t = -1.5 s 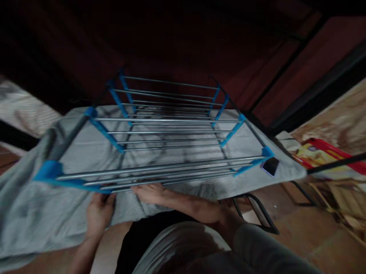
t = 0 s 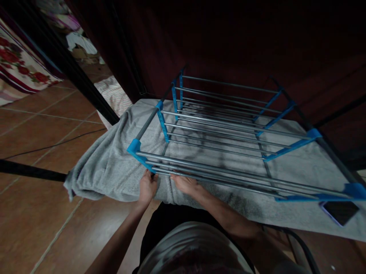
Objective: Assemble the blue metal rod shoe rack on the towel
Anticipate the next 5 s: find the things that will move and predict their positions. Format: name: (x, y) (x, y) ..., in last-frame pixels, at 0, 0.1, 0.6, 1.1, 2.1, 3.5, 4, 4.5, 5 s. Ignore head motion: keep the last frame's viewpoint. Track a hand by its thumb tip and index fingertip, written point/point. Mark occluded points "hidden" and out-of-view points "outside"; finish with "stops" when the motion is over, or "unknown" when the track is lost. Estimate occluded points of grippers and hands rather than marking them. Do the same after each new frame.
blue metal rod shoe rack: (218, 140) (216, 139) (210, 136) (223, 132) (222, 133) (219, 133) (218, 132) (218, 133) (214, 132)
right hand: (171, 179)/(168, 177) (172, 179)/(168, 177) (169, 178)/(168, 175) (259, 206)/(254, 200) (283, 193)/(281, 193) (283, 193)/(280, 190) (283, 193)/(281, 192) (281, 194)/(279, 191) (276, 199)/(274, 192)

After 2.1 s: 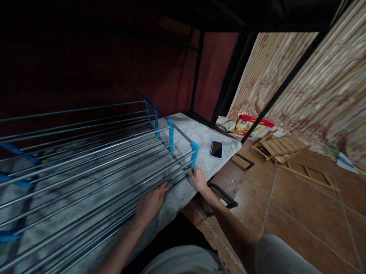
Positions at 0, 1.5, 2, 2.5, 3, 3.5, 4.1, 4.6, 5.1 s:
blue metal rod shoe rack: (109, 164) (110, 165) (109, 164) (110, 164) (109, 165) (110, 164) (111, 166) (105, 171) (117, 170)
right hand: (190, 171)/(189, 172) (189, 171)/(188, 170) (189, 172)/(188, 171) (188, 173)/(188, 172) (190, 178)/(187, 174) (191, 178)/(188, 175) (190, 179)/(187, 175) (190, 182)/(189, 172) (190, 187)/(191, 177)

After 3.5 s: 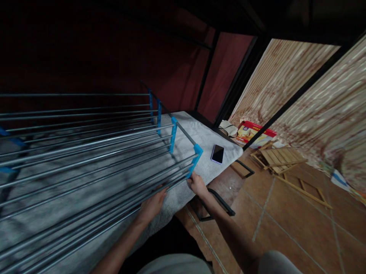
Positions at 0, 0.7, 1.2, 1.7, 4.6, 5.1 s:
blue metal rod shoe rack: (106, 157) (107, 159) (100, 164) (112, 164) (98, 162) (105, 171)
left hand: (164, 194)/(167, 188) (164, 193)/(167, 188) (126, 245)/(141, 229) unknown
right hand: (190, 181)/(187, 177) (188, 182)/(186, 177) (188, 185)/(188, 174) (188, 190)/(189, 179) (185, 182)/(185, 176) (187, 180)/(186, 177)

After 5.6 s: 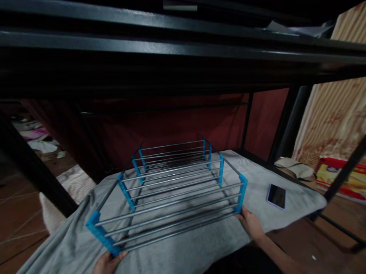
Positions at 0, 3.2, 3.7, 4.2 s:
blue metal rod shoe rack: (177, 189) (180, 181) (181, 184) (181, 184)
left hand: (126, 255)/(123, 255) (206, 152)/(207, 152) stops
right hand: (240, 216)/(238, 212) (209, 149)/(208, 149) stops

